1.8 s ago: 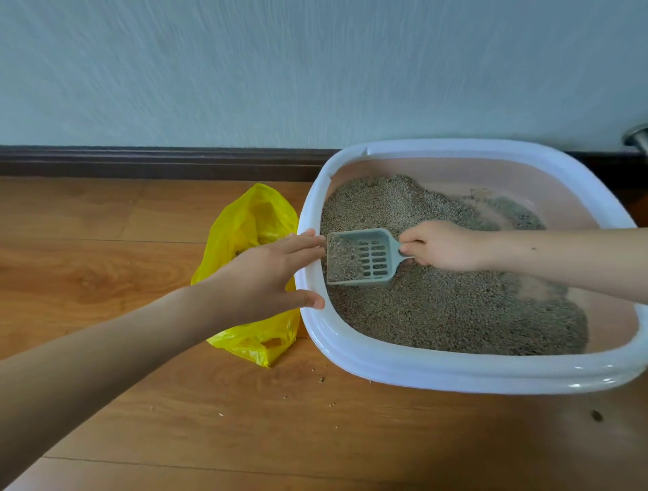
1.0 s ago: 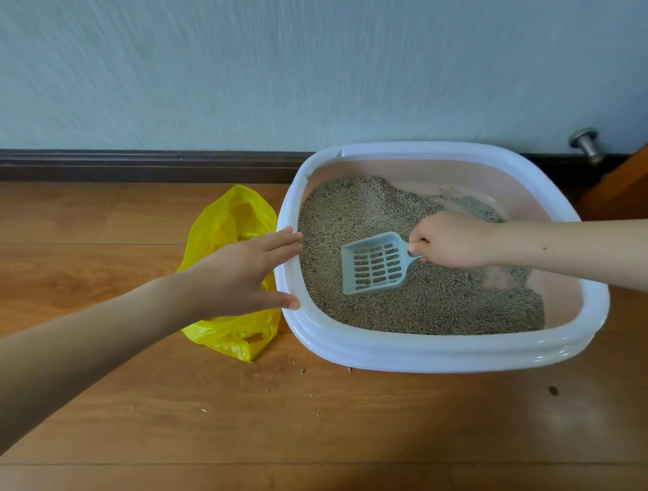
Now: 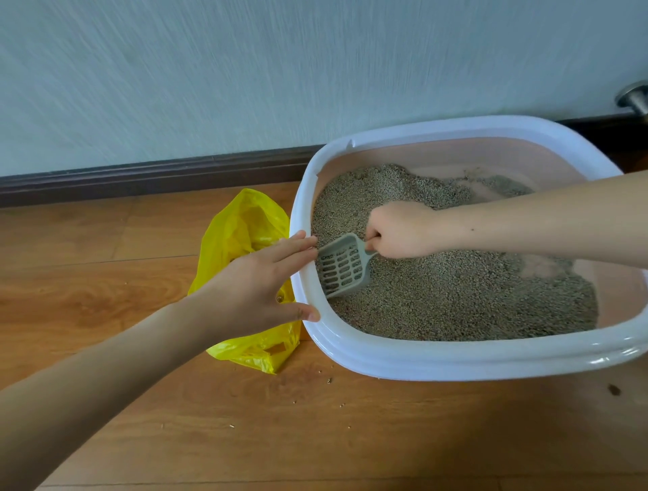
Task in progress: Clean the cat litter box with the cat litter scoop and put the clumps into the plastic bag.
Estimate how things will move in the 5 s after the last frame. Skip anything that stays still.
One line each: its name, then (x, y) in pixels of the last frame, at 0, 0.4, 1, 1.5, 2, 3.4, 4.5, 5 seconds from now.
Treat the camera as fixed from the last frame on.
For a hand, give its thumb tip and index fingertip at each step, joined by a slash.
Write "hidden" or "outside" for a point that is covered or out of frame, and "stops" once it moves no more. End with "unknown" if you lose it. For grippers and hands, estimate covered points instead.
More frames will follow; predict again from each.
light blue slotted litter scoop: (344, 264) (360, 260) (389, 262) (393, 269) (389, 254) (242, 226) hidden (470, 224)
left hand: (321, 315)/(318, 245) (320, 315)/(319, 244) (322, 318)/(318, 246) (323, 318)/(318, 246) (318, 318)/(316, 242) (311, 305)/(312, 256) (318, 309)/(322, 264) (324, 309)/(321, 272)
right hand: (367, 245)/(379, 257) (389, 241)/(401, 257) (416, 242)/(440, 261) (423, 248)/(442, 268) (422, 238)/(437, 258) (330, 204)/(300, 210) unknown

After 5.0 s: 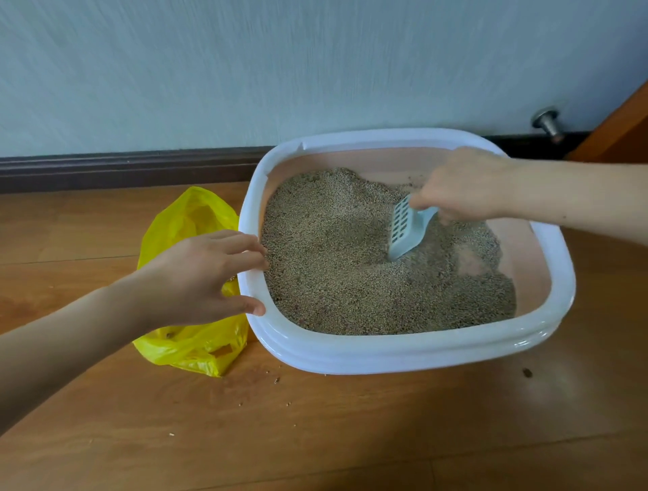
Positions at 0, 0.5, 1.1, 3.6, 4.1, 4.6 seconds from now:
light blue slotted litter scoop: (408, 226) (359, 270) (297, 257) hidden hidden (312, 184)
right hand: (445, 195)/(440, 205) (375, 255)/(384, 258) (316, 242)/(326, 244) unknown

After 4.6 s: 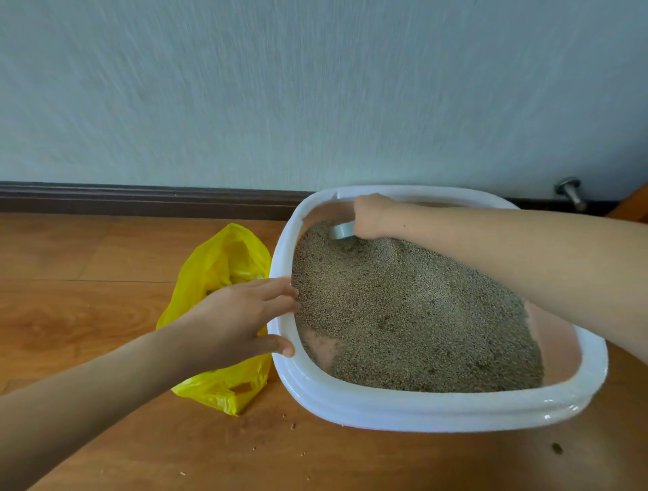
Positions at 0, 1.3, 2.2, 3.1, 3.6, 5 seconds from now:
light blue slotted litter scoop: (343, 231) (373, 260) (436, 273) (389, 332) (400, 330) (413, 308)
right hand: (373, 232)/(364, 212) (400, 245)/(405, 252) (463, 279)/(473, 288) (416, 341)/(427, 362) (438, 339)/(450, 361) (432, 318)/(430, 332)

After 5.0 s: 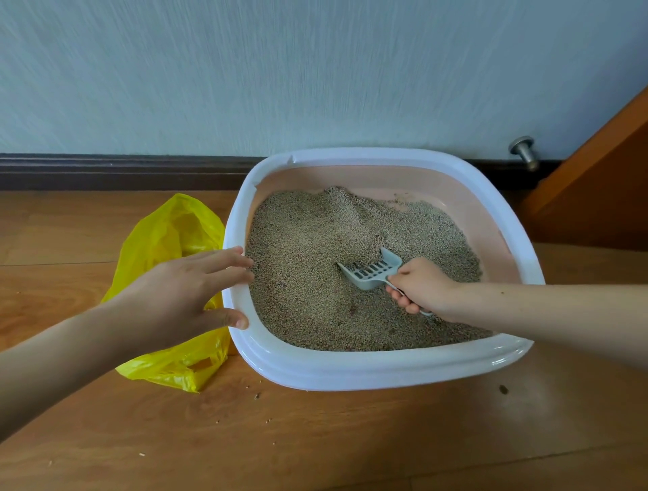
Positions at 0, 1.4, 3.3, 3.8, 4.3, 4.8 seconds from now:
light blue slotted litter scoop: (373, 271) (421, 303) (445, 300) (374, 302) (356, 274) (356, 283)
right hand: (391, 280)/(389, 294) (442, 282)/(466, 283) (457, 280)/(480, 283) (401, 292)/(420, 309) (392, 266)/(404, 284) (392, 270)/(410, 288)

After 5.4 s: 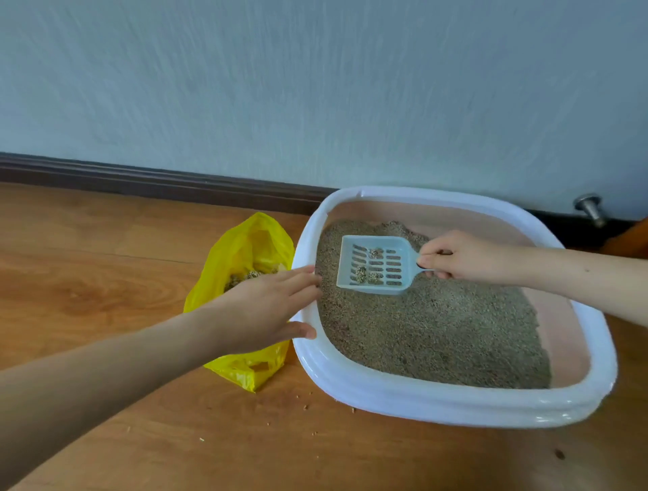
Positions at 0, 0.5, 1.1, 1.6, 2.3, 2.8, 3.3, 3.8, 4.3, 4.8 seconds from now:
light blue slotted litter scoop: (379, 264) (264, 238) (255, 244) (393, 202) (409, 317) (384, 336) (493, 306) (386, 279) (466, 272) (436, 256)
left hand: (319, 328)/(320, 294) (312, 328)/(317, 285) (309, 326)/(316, 284) (319, 311)/(320, 294) (353, 296)/(326, 304) (352, 296)/(326, 306) (363, 284)/(340, 292) (352, 265)/(358, 262) (360, 268)/(359, 269) (351, 271)/(356, 270)
right hand: (416, 259)/(430, 279) (286, 222)/(304, 228) (328, 243)/(309, 245) (420, 212)/(422, 229) (436, 312)/(424, 312) (411, 332)/(415, 340) (530, 304)/(517, 300) (415, 284)/(411, 287) (501, 274)/(495, 270) (464, 268)/(460, 272)

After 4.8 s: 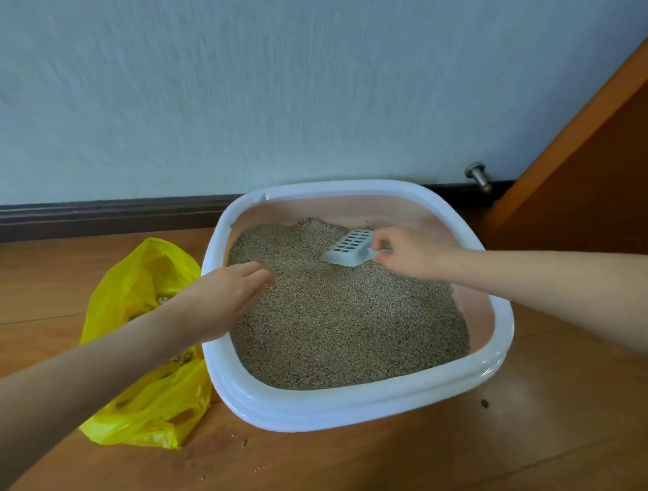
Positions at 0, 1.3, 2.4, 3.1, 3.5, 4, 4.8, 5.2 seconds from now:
light blue slotted litter scoop: (351, 248) (328, 238) (309, 256) (309, 281) (330, 254) (328, 262) (326, 281) (323, 285)
left hand: (264, 287)/(271, 283) (261, 288)/(271, 283) (262, 285)/(272, 283) (264, 285)/(276, 281) (259, 304)/(262, 305) (261, 305)/(264, 311) (259, 305)/(259, 312) (258, 307)/(256, 313)
right hand: (379, 255)/(376, 259) (354, 232)/(351, 245) (329, 274)/(323, 286) (339, 295)/(342, 312) (359, 270)/(356, 286) (360, 264)/(358, 272) (362, 292)/(357, 305) (359, 292)/(357, 305)

